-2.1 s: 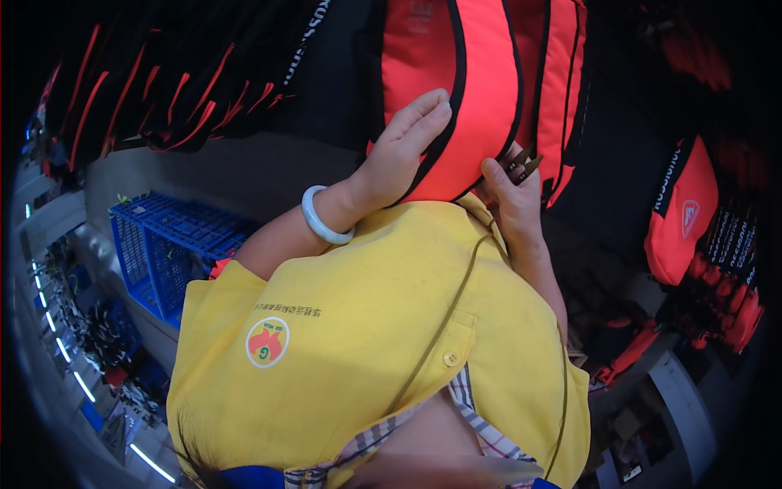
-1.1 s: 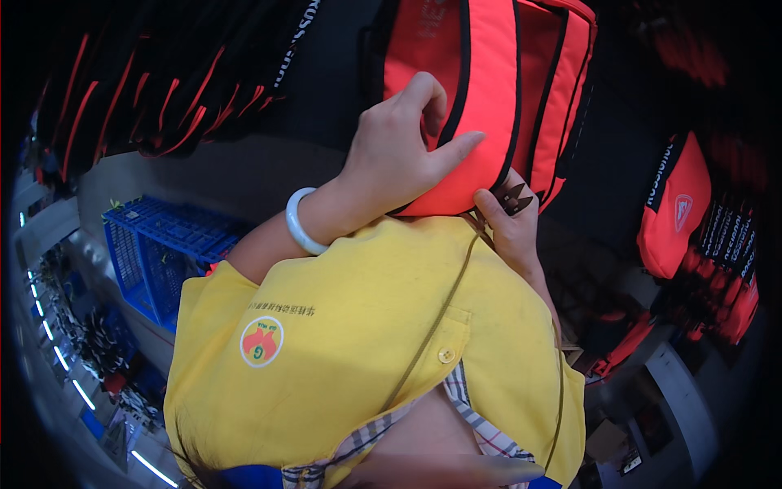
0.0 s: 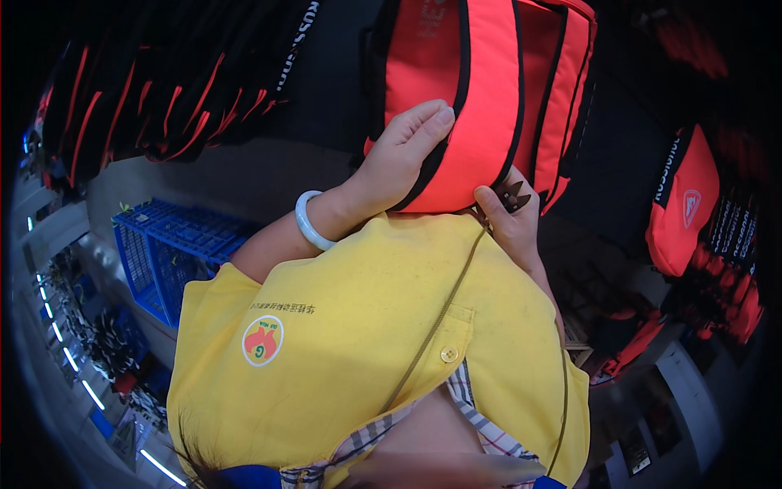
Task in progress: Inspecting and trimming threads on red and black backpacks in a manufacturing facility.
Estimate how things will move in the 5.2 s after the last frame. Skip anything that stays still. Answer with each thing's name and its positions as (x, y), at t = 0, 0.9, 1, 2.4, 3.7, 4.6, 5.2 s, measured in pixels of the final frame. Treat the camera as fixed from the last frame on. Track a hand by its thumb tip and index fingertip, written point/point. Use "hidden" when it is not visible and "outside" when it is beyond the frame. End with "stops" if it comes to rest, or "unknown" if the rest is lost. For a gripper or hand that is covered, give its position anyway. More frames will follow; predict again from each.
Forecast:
red and black backpack: (489, 95) (479, 89) (479, 88) (494, 69) (462, 96) (446, 97) (444, 70)
dark thread snips: (513, 198) (513, 185) (514, 185) (484, 130) hidden hidden hidden
left hand: (450, 112)/(465, 134) (438, 121)/(435, 142) (437, 122)/(434, 142) (367, 72)/(414, 107) (410, 132)/(398, 112) (415, 93)/(419, 107) (410, 105)/(412, 108)
right hand: (478, 186)/(474, 171) (480, 177)/(475, 157) (480, 176)/(476, 157) (461, 117)/(435, 117) (524, 215)/(525, 204) (467, 126)/(463, 135) (461, 132)/(469, 148)

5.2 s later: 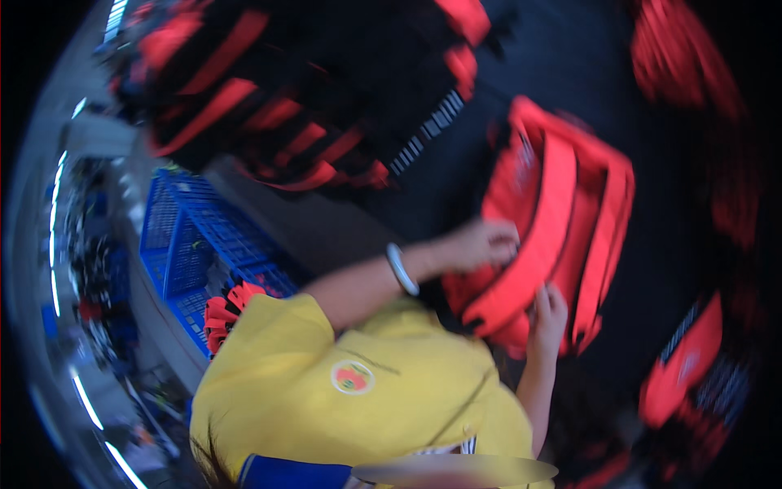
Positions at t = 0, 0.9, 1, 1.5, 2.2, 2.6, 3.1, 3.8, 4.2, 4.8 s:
red and black backpack: (550, 230) (549, 241) (548, 241) (549, 235) (558, 257) (562, 257) (561, 258) (562, 259) (558, 251) (555, 250)
left hand: (514, 251)/(514, 253) (542, 256)/(526, 262) (540, 253)/(525, 259) (526, 246)/(523, 249) (517, 236)/(515, 245) (514, 235)/(514, 243) (514, 237)/(511, 246) (505, 242)/(504, 253) (508, 222)/(509, 230) (510, 221)/(506, 230)
right hand: (540, 285)/(541, 300) (550, 303)/(544, 310) (550, 299)/(543, 305) (538, 295)/(534, 304) (527, 299)/(522, 297) (518, 307)/(513, 303) (518, 306)/(514, 304) (512, 311)/(509, 308) (513, 319)/(509, 315) (599, 311)/(600, 305)

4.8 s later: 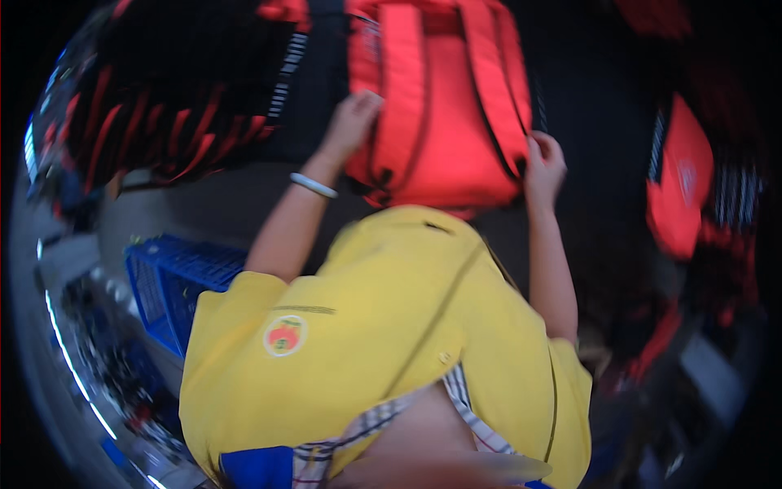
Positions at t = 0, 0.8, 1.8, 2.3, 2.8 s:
red and black backpack: (442, 100) (440, 101) (485, 92) stops
left hand: (379, 96)/(383, 107) (404, 79)/(401, 80) (458, 93)/(454, 93) (464, 94)/(463, 94) (450, 104)/(448, 102)
right hand: (534, 139)/(533, 135) (545, 190)/(547, 189) (526, 207)/(517, 205) (506, 226)/(505, 225) (496, 288)/(499, 283)

